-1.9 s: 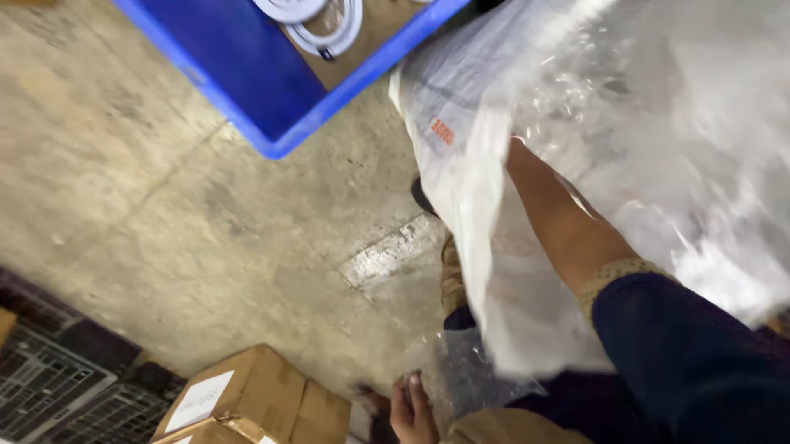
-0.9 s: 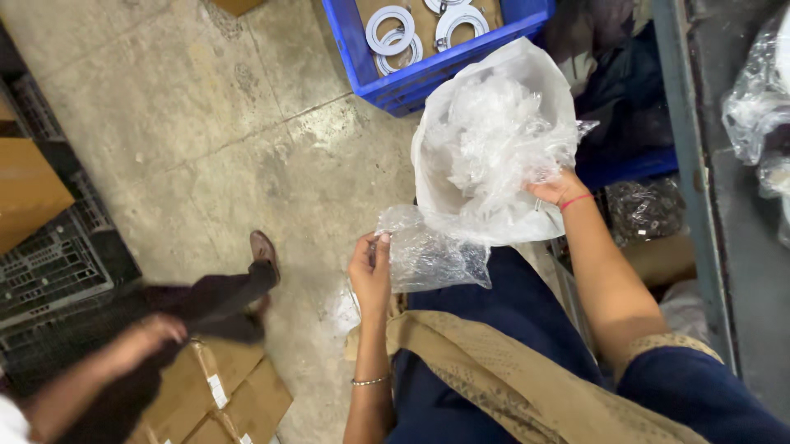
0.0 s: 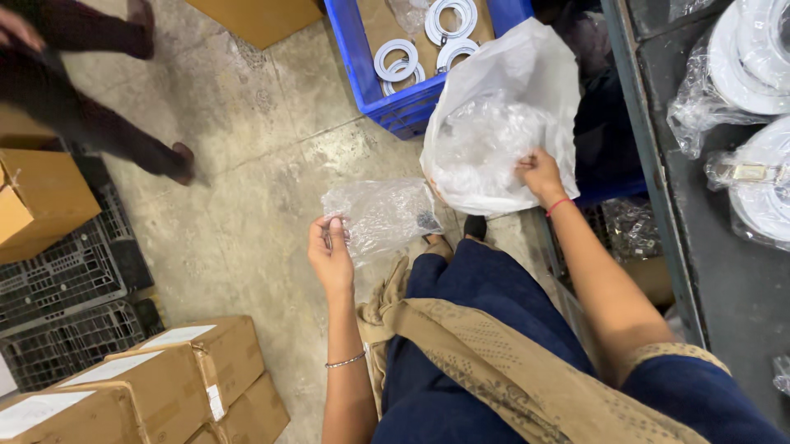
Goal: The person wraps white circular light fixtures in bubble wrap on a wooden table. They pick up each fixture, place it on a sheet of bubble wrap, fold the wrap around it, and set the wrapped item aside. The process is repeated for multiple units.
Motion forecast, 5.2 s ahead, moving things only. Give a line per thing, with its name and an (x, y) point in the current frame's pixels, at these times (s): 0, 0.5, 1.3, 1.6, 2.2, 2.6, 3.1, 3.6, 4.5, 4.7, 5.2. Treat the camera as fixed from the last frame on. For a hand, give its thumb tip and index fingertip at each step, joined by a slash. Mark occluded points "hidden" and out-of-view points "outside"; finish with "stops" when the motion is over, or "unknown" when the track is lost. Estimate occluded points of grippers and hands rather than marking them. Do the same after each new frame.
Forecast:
bubble wrap pouch: (383, 216) (384, 223) (406, 222) (408, 222) (368, 220) (363, 174) (381, 120) (424, 196) (360, 223) (349, 228) (332, 227)
bunch of clear plastic wrap: (494, 142) (521, 133) (501, 140) (492, 142) hidden hidden hidden hidden hidden hidden hidden
clear bubble wrap piece: hidden hidden hidden hidden (511, 119) (510, 125) (511, 144) (513, 159) (523, 131) hidden hidden
left hand: (335, 221)/(336, 218) (339, 228)/(339, 226) (358, 218)/(350, 207) (360, 217)/(353, 207) (324, 208)/(321, 200) (327, 156)/(325, 147) (369, 128)/(380, 104) (447, 167)/(439, 173) (365, 214)/(361, 212) (351, 212)/(348, 210) (330, 212)/(330, 210)
right hand: (514, 162)/(517, 150) (516, 151)/(518, 151) (531, 138)/(530, 128) (535, 124)/(537, 119) (470, 138)/(469, 129) (518, 138)/(523, 120) (538, 169)/(554, 122) (566, 182)/(577, 130) (548, 121)/(550, 116) (518, 152)/(527, 144) (454, 153)/(450, 142)

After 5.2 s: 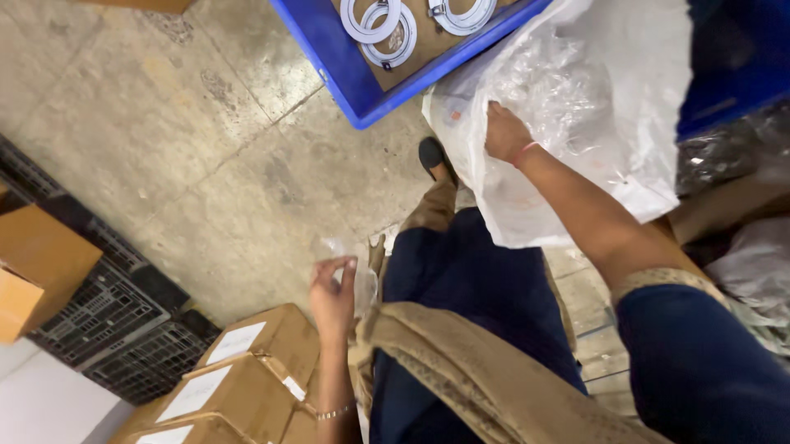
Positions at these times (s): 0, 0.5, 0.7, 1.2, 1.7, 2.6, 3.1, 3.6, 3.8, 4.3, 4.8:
bubble wrap pouch: (359, 280) (355, 265) (376, 254) (367, 260) (463, 191) (515, 268) (443, 306) (410, 330) (416, 346) (441, 359) (435, 311)
clear bubble wrap piece: hidden hidden hidden (522, 96) (552, 155) (647, 186) (556, 163) hidden hidden hidden hidden
left hand: (351, 264)/(349, 258) (346, 250)/(345, 244) (364, 241)/(364, 235) (354, 248)/(353, 242) (497, 204)/(471, 179) (502, 244)/(485, 238) (428, 284)/(424, 269) (408, 329)/(402, 318) (414, 342)/(407, 332) (423, 356)/(415, 345) (422, 309)/(419, 299)
right hand: (472, 132)/(463, 115) (503, 133)/(512, 132) (499, 132)/(506, 134) (522, 100)/(521, 95) (574, 171)/(594, 153) (694, 197)/(697, 190) (562, 194)/(570, 168) (558, 65)/(567, 45) (550, 69)/(552, 51) (490, 121)/(499, 100) (545, 117)/(555, 97)

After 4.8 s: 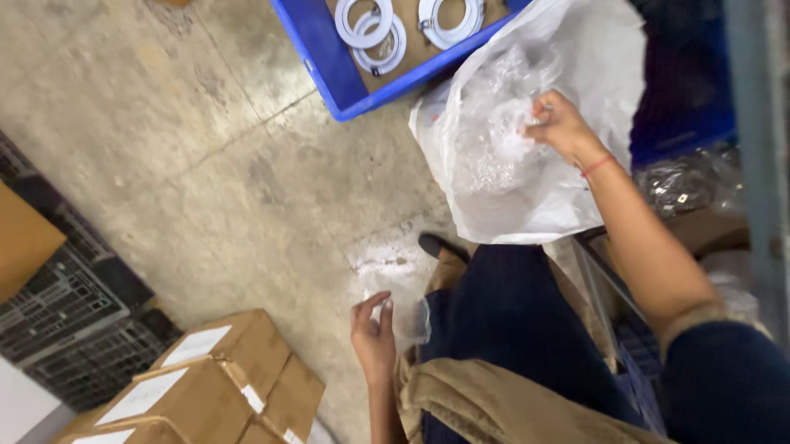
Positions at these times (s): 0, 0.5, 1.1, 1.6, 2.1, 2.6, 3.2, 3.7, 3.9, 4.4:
bubble wrap pouch: (401, 308) (463, 271) (438, 292) (428, 318) (434, 345) (432, 332) (422, 333) (545, 352) (561, 331) (610, 402)
thin clear plastic bag: hidden hidden hidden hidden hidden (513, 158) (670, 208) (643, 372) (681, 394) outside
clear bubble wrap piece: (512, 130) (490, 215) (530, 225) hidden hidden hidden hidden hidden hidden hidden
left hand: (388, 305)/(386, 295) (477, 255)/(457, 241) (403, 270)/(408, 273) (416, 298)/(414, 289) (416, 325)/(412, 316) (414, 316)/(409, 305) (414, 318)/(413, 306) (578, 333)/(578, 312) (577, 295)/(583, 285) (631, 390)/(642, 384)
right hand: (519, 129)/(530, 110) (515, 213)/(523, 194) (568, 216)/(567, 230) (497, 156)/(488, 151) (497, 191)/(502, 137) (511, 164)/(514, 141) (642, 210)/(648, 174) (659, 344)/(661, 318) (746, 407)/(732, 393) outside

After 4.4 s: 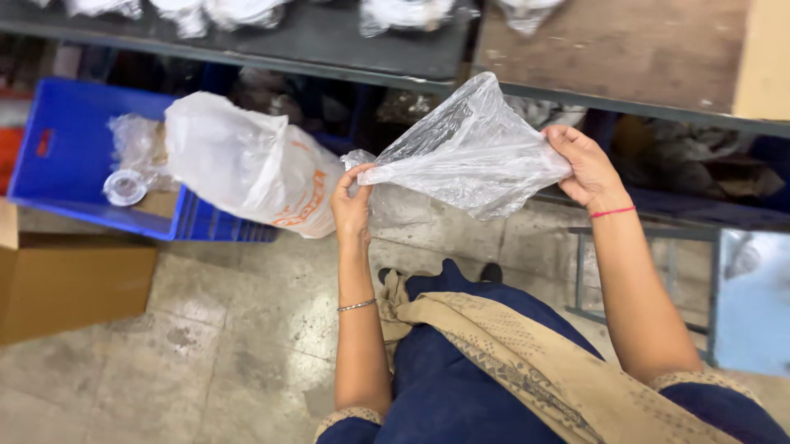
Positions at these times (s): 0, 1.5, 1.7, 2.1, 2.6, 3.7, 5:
bubble wrap pouch: (393, 200) hidden hidden outside outside (678, 14) (674, 11)
thin clear plastic bag: (469, 154) outside outside outside outside stops
right hand: (554, 131)/(546, 135) (607, 74)/(594, 79) (592, 77)/(580, 80) (622, 68)/(609, 70) outside (731, 27)/(753, 16) (786, 59)/outside

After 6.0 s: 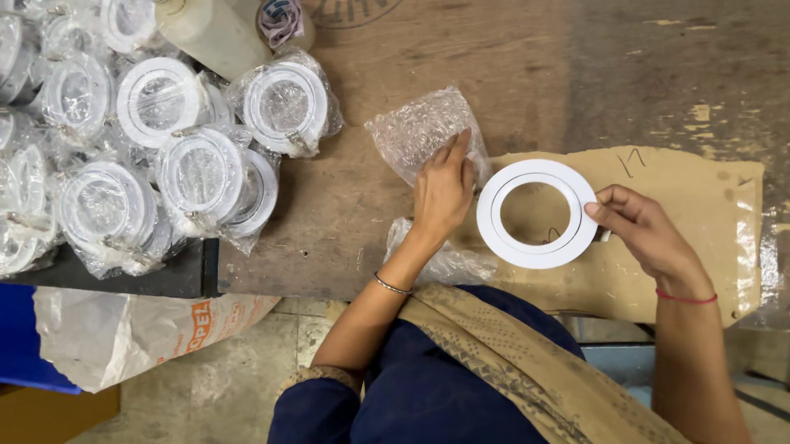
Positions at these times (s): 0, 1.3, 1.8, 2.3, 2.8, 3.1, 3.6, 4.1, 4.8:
bubble wrap pouch: (426, 133) (422, 149) (413, 129) (442, 142) (431, 133) (426, 136) (441, 107) (416, 134) (426, 102)
white ring light fixture: (537, 213) (487, 213) (478, 209) (473, 205) (476, 187) (473, 189) (486, 173) (476, 174) (463, 160)
left hand: (464, 160)/(463, 130) (466, 171)/(468, 155) (483, 156)/(484, 148) (481, 165)/(494, 151) (410, 166)/(406, 153) (414, 181)/(410, 166) (427, 189)/(423, 182) (435, 212)/(435, 201) (466, 141)/(476, 115)
right hand: (592, 209)/(588, 212) (520, 214)/(522, 199) (512, 204)/(510, 188) (501, 207)/(503, 161) (510, 189)/(510, 146) (510, 187)/(502, 148) (518, 179)/(520, 141) (506, 172)/(515, 150) (495, 174)/(497, 143)

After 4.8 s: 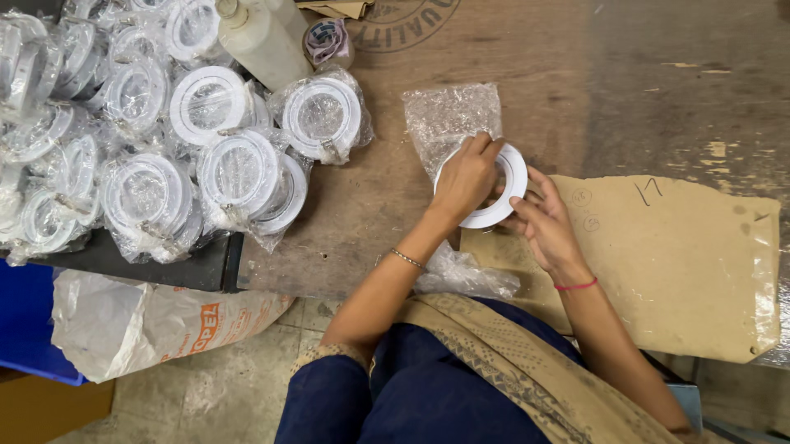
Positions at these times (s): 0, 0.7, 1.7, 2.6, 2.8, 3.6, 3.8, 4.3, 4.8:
bubble wrap pouch: (453, 126) (487, 131) (454, 152) (459, 156) (460, 158) (492, 162) (484, 165) (465, 175) (470, 193)
white ring light fixture: (484, 184) (499, 180) (488, 168) (472, 160) (474, 161) (483, 160) (478, 166) (456, 175) (470, 197)
left hand: (489, 165)/(501, 141) (458, 199)/(458, 186) (466, 230)/(465, 215) (548, 177)/(553, 166) (543, 194)/(551, 180) (515, 163)/(531, 120) (511, 177)/(530, 143) (465, 168)/(466, 146) (464, 210)/(471, 173)
right hand: (515, 198)/(519, 170) (532, 207)/(531, 192) (518, 187)/(512, 175) (517, 192)/(516, 174) (517, 190)/(514, 176) (549, 225)/(573, 179) (550, 232)/(558, 208) (515, 171)/(508, 157) (485, 149)/(486, 141)

